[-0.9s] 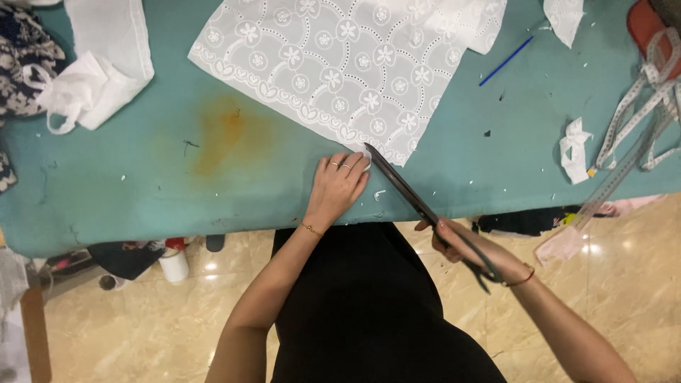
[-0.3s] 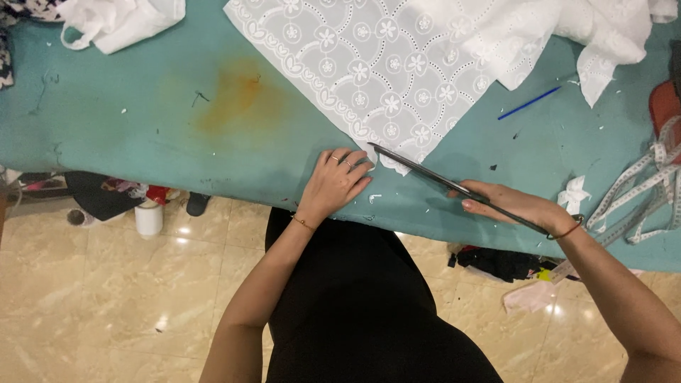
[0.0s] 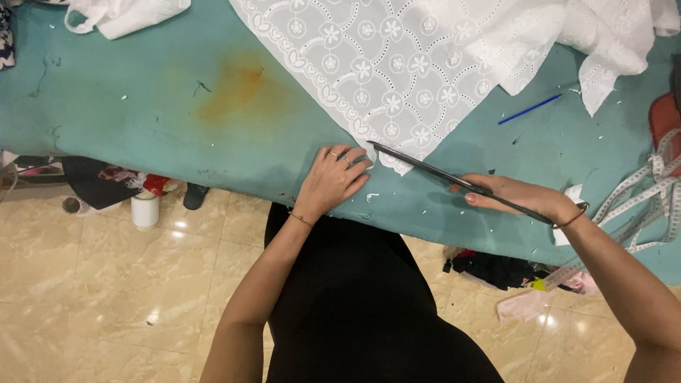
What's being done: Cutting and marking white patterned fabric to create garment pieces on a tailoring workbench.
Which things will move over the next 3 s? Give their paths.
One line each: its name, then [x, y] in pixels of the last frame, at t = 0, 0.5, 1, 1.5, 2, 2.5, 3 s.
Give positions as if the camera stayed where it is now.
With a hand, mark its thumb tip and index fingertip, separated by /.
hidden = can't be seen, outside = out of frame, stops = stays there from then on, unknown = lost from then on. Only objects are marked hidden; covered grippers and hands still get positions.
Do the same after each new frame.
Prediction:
large black tailor's scissors: [462, 183] [463, 181] [461, 179] [464, 190] [431, 217] stops
right hand: [465, 202]/[453, 194] [465, 199]/[455, 192] [464, 200]/[461, 186] [471, 209]/[454, 200] [443, 228]/[420, 218] [444, 226]/[424, 216] [439, 229]/[427, 218]

